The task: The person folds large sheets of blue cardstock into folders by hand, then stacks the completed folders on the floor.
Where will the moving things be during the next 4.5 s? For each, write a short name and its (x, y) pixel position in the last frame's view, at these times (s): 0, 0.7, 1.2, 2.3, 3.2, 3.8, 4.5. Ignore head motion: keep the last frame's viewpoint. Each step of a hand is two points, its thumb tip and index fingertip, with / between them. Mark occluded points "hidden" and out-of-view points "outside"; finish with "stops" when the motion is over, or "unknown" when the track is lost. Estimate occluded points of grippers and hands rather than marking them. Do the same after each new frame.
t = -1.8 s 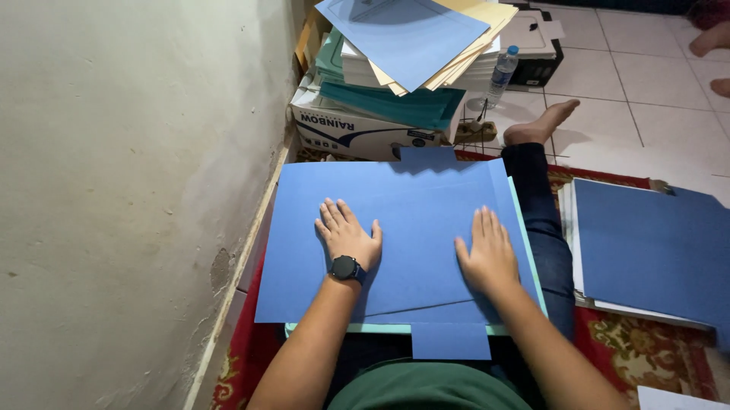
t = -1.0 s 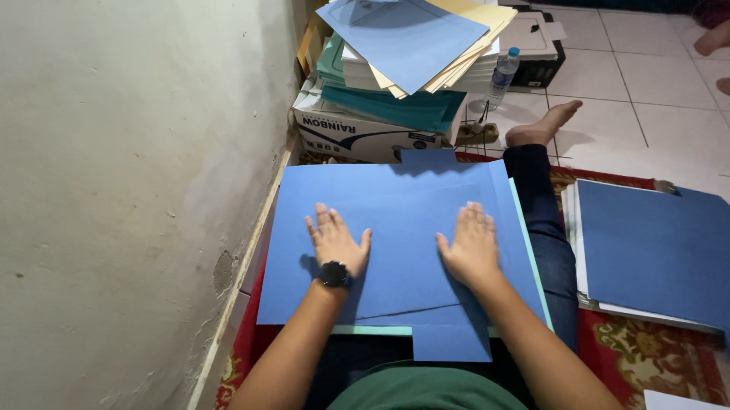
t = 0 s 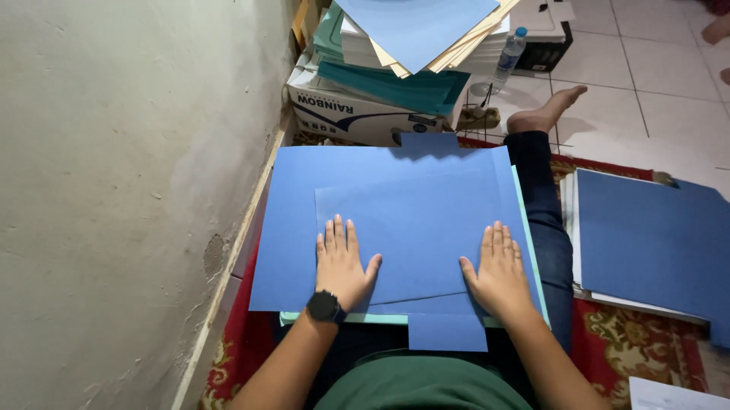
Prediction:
left hand: (379, 256)/(350, 224) (377, 213)/(350, 189) (398, 210)/(395, 186) (393, 221)/(365, 192) (371, 239)/(360, 212) (371, 221)/(355, 195) (352, 246)/(334, 221)
right hand: (462, 260)/(489, 232) (425, 206)/(446, 181) (403, 204)/(408, 176) (429, 220)/(454, 194) (411, 261)/(431, 230) (460, 238)/(489, 217) (464, 250)/(489, 227)

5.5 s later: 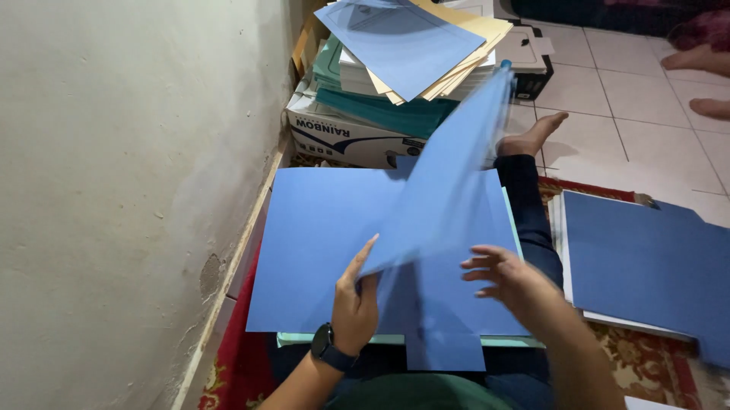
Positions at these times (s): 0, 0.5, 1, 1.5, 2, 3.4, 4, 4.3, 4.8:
blue cardstock folder: (445, 182) (383, 241) (420, 209) (429, 54) (412, 40) stops
blue cardstock folder: (354, 239) (354, 239) (354, 239) (354, 239) (354, 239) (397, 243) stops
left hand: (370, 269)/(374, 238) (386, 272)/(386, 264) (404, 282)/(403, 268) (411, 297)/(411, 269) (412, 296)/(412, 269) (420, 308)/(419, 303) (415, 298)/(412, 302) (421, 309)/(424, 283) (411, 298)/(413, 267)
right hand: (498, 263)/(473, 252) (448, 284)/(444, 264) (490, 270)/(484, 241) (462, 98)/(467, 80) (436, 216)/(424, 205) (464, 304)/(459, 304) (461, 293)/(458, 301) (450, 297)/(450, 286) (427, 302)/(429, 266)

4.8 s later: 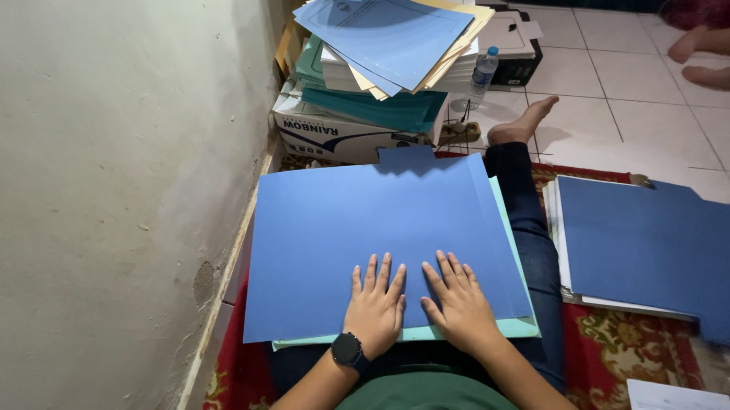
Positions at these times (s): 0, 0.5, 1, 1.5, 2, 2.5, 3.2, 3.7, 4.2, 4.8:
left hand: (405, 297)/(405, 266) (402, 296)/(402, 264) (403, 296)/(402, 263) (399, 296)/(396, 262) (399, 298)/(398, 263) (399, 298)/(399, 263) (402, 295)/(401, 264) (412, 306)/(421, 290) (425, 328)/(426, 296) (417, 308)/(423, 299)
right hand: (421, 300)/(423, 264) (421, 285)/(428, 249) (419, 280)/(424, 245) (420, 280)/(419, 247) (410, 283)/(408, 250) (410, 283)/(409, 249) (433, 276)/(442, 242) (435, 274)/(449, 240) (459, 281)/(458, 255) (454, 306)/(437, 292)

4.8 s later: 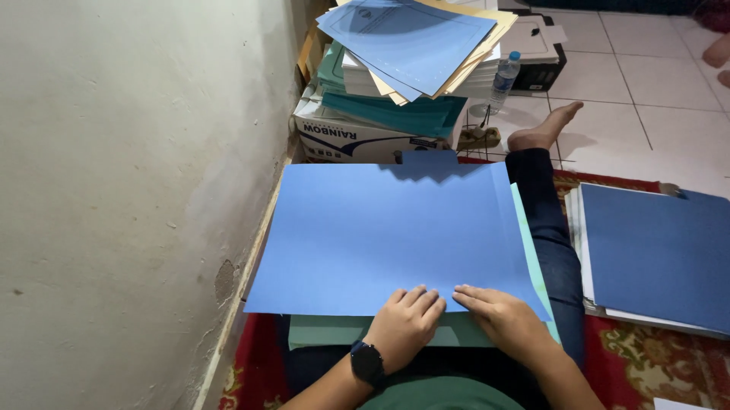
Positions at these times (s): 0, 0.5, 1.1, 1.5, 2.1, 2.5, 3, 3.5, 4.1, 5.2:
blue cardstock folder: (395, 237) (392, 240) (371, 244) (366, 245) (368, 245) (368, 244) (368, 243) (369, 242) (367, 244) (442, 243)
left hand: (434, 311)/(441, 302) (413, 307)/(429, 301) (433, 329)/(451, 304) (429, 334)/(453, 315) (424, 342)/(454, 324) (417, 337)/(454, 324) (414, 335)/(453, 324) (415, 334)/(454, 323) (422, 333)/(456, 323) (349, 233)/(344, 218)
right hand: (472, 311)/(454, 296) (522, 274)/(533, 252) (467, 297)/(477, 265) (463, 286)/(468, 252) (457, 285)/(468, 251) (454, 282)/(468, 251) (455, 237)/(468, 210) (460, 220)/(474, 195) (463, 230)/(477, 204) (542, 239)/(549, 226)

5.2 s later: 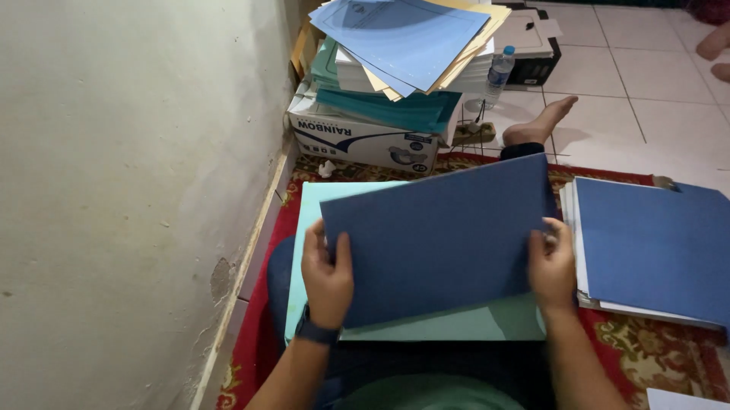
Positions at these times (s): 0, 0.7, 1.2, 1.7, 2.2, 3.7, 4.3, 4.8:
blue cardstock folder: (436, 241) (420, 257) stops
left hand: (342, 234)/(337, 218) (391, 259)/(372, 228) (414, 239)/(407, 210) (412, 238)/(397, 208) (414, 237)/(396, 208) (367, 223)/(347, 204) (417, 275)/(386, 244) (408, 227)/(386, 202)
right hand: (535, 236)/(543, 223) (473, 256)/(488, 244) (418, 250)/(425, 225) (471, 231)/(487, 209) (445, 217)/(460, 189) (408, 222)/(406, 199) (456, 226)/(470, 202) (412, 230)/(413, 202)

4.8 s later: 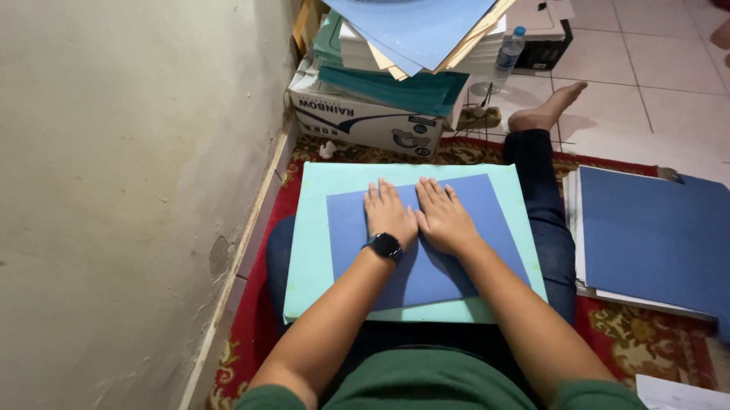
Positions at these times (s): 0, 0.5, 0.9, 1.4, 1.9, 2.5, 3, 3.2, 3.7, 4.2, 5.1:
blue cardstock folder: (421, 240) (422, 240) (420, 238) (419, 241) (423, 241) (422, 244) (417, 236) (422, 248) (474, 202) (388, 217) (424, 10)
left hand: (411, 211)/(390, 185) (377, 262)/(354, 233) (388, 262)/(366, 234) (397, 199)/(379, 176) (362, 194)/(342, 173) (364, 192)/(348, 171) (413, 288)/(405, 248) (418, 314)/(409, 259) (391, 271)/(395, 232) (386, 254)/(373, 284) (399, 185)/(394, 200)
right hand: (415, 214)/(417, 185) (483, 243)/(501, 216) (472, 243)/(493, 214) (426, 191)/(439, 165) (420, 262)/(436, 226) (401, 212)/(426, 183) (482, 238)/(505, 217) (496, 242)/(519, 220) (552, 224)/(519, 232) (456, 275)/(457, 246) (456, 38)/(462, 43)

